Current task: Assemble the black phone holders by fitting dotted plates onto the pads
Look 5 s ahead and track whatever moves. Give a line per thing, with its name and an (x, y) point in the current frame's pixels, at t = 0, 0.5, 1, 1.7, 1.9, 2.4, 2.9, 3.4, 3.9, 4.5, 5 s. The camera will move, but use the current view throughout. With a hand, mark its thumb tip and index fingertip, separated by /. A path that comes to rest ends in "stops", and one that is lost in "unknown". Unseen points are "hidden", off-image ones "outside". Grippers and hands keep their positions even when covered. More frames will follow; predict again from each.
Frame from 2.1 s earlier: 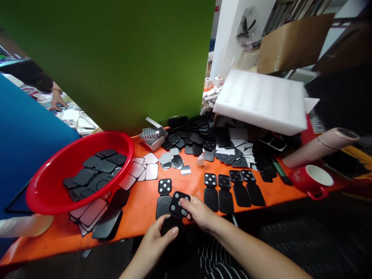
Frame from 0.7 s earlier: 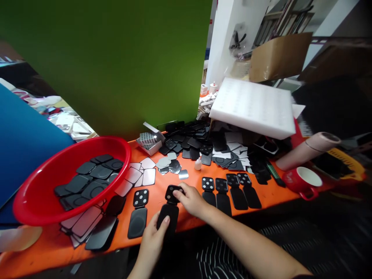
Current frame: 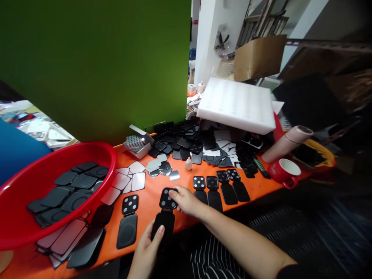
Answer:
black phone holder with dotted plate: (200, 191) (200, 191) (201, 194) (188, 200) (185, 198) stops
black phone holder with dotted plate: (214, 193) (214, 193) (214, 195) (213, 198) (211, 199) (189, 212) (187, 221) (185, 213) (180, 213) (179, 217) (176, 216)
thin metal rod tool: (227, 224) (227, 224) (227, 224) (227, 224) (227, 224) (229, 227) (216, 225) (188, 218) (183, 219) hidden hidden
left hand: (165, 226)/(166, 217) (171, 224)/(171, 215) (158, 210)/(150, 199) (193, 219)/(197, 203) (203, 218)/(202, 200) (194, 216)/(193, 208) (189, 233)/(193, 216) (185, 238)/(187, 209) (187, 235)/(188, 217) (182, 229)/(182, 211) (182, 223)/(183, 211)
right hand: (170, 191)/(172, 197) (172, 203)/(172, 209) (200, 184)/(200, 181) (207, 185)/(210, 175) (205, 184)/(209, 179) (227, 213)/(227, 218) (220, 230)/(217, 234) (188, 221)/(190, 223) (180, 223)/(181, 224) (184, 217)/(183, 219) (178, 220)/(179, 226)

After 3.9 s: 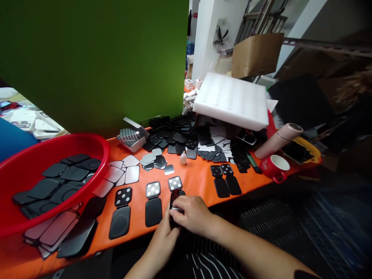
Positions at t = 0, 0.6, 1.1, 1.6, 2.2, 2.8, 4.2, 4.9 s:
black phone holder with dotted plate: (173, 205) (171, 207) (168, 206) (168, 206) (169, 216) (164, 213) (169, 229) (178, 216)
thin metal rod tool: (176, 209) hidden hidden (171, 201) (175, 208) hidden (182, 222) hidden
left hand: (179, 225)/(181, 208) (174, 219)/(174, 202) (175, 214)/(176, 203) (171, 214)/(172, 199) (171, 221)/(175, 204) (167, 218)/(170, 206) (171, 236)/(178, 222) (184, 224)/(187, 217)
right hand: (172, 213)/(173, 214) (176, 208)/(176, 210) (170, 210)/(171, 216) (173, 203)/(171, 208) (169, 208)/(175, 216) (171, 207)/(176, 220) (180, 211)/(179, 222) (185, 193)/(190, 200)

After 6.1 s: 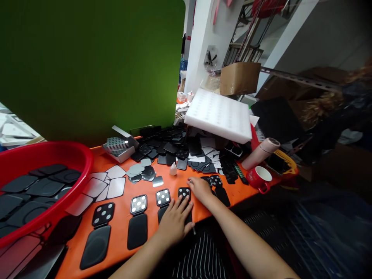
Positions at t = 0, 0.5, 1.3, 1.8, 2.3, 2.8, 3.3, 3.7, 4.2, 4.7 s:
black phone holder with dotted plate: (206, 183) (208, 192) (185, 222) (169, 223) (165, 218) (157, 226) (158, 229) (153, 226) (152, 227) (155, 226)
thin metal rod tool: hidden hidden hidden hidden hidden hidden (163, 218) (160, 216) (156, 215) (161, 216)
left hand: (194, 224)/(195, 203) (191, 215)/(191, 197) (183, 233)/(186, 220) (176, 224)/(178, 216) (164, 232)/(165, 206) (163, 229)/(165, 217) (157, 242)/(161, 216) (158, 232)/(156, 211) (157, 232)/(155, 213) (152, 236)/(156, 215)
right hand: (189, 182)/(188, 181) (205, 200)/(212, 189) (191, 194)/(196, 201) (180, 200)/(178, 203) (166, 226)/(168, 227) (160, 219)/(157, 229) (161, 220)/(161, 224) (159, 213)/(157, 223) (159, 216)/(157, 222) (155, 220)/(157, 225)

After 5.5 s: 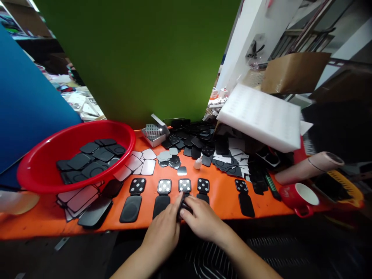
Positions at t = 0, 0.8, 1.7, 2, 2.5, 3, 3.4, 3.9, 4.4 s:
black phone holder with dotted plate: (181, 205) (174, 207) (169, 213) (174, 212) (183, 214) (185, 206) (188, 205) (218, 195) (218, 192)
thin metal rod tool: (186, 206) hidden (190, 214) (193, 215) (198, 216) (202, 217) hidden hidden hidden
left hand: (175, 219)/(182, 194) (175, 208)/(179, 201) (173, 208)/(174, 202) (176, 215)/(181, 206) (180, 235)/(194, 223) (186, 198)/(185, 194) (189, 199)/(186, 192) (204, 215)/(209, 203) (212, 233)/(221, 210)
right hand: (183, 211)/(182, 210) (182, 205)/(183, 214) (189, 204)/(183, 214) (185, 209)/(183, 221) (194, 210)/(189, 220) (197, 215)/(197, 218) (196, 215)/(200, 223) (221, 193)/(224, 201) (241, 200)/(249, 197)

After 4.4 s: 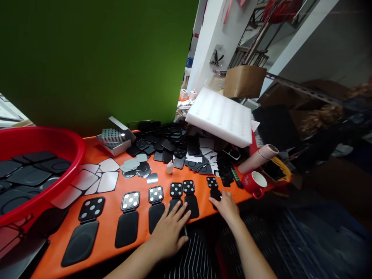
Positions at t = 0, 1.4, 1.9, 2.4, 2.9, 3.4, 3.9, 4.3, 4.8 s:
black phone holder with dotted plate: (214, 191) (163, 228) (160, 228) (174, 248) (172, 239) (190, 218) (203, 195) (201, 192) (201, 192)
small white glue bottle: (170, 167) (170, 167) (170, 167) (170, 167) (170, 167) (170, 167) (170, 167) (170, 168) (211, 176)
left hand: (186, 240)/(193, 212) (169, 228)/(172, 221) (167, 228)/(169, 216) (174, 247)/(178, 235) (175, 239)/(175, 231) (189, 225)/(191, 213) (191, 229)/(196, 206) (194, 229)/(194, 205) (191, 226)/(194, 205)
right hand: (212, 197)/(219, 193) (172, 203)/(173, 210) (170, 205)/(171, 211) (195, 234)/(192, 238) (201, 218)/(199, 227) (197, 220)/(192, 216) (206, 192)/(205, 190) (178, 163)/(166, 169) (209, 172)/(210, 173)

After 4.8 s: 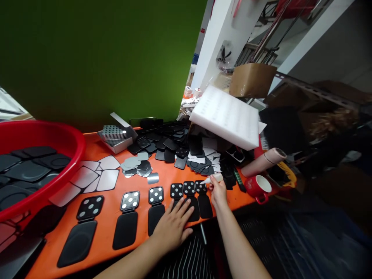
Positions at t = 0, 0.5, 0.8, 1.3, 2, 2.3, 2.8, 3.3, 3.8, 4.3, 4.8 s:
small white glue bottle: (214, 179) (213, 181) (214, 181) (213, 181) (215, 183) (214, 184) (202, 184) (203, 180) (201, 178) (170, 187) (169, 183)
left hand: (192, 231)/(196, 208) (193, 240)/(202, 215) (198, 242)/(209, 216) unknown
right hand: (212, 175)/(213, 176) (214, 176)/(211, 178) (214, 176)/(210, 178) (213, 176)/(209, 178) (215, 179)/(212, 180) (211, 180)/(211, 181) (200, 179)/(198, 180) (201, 175)/(198, 177) (200, 174)/(196, 176) (162, 186)/(163, 188) (163, 181)/(164, 183)

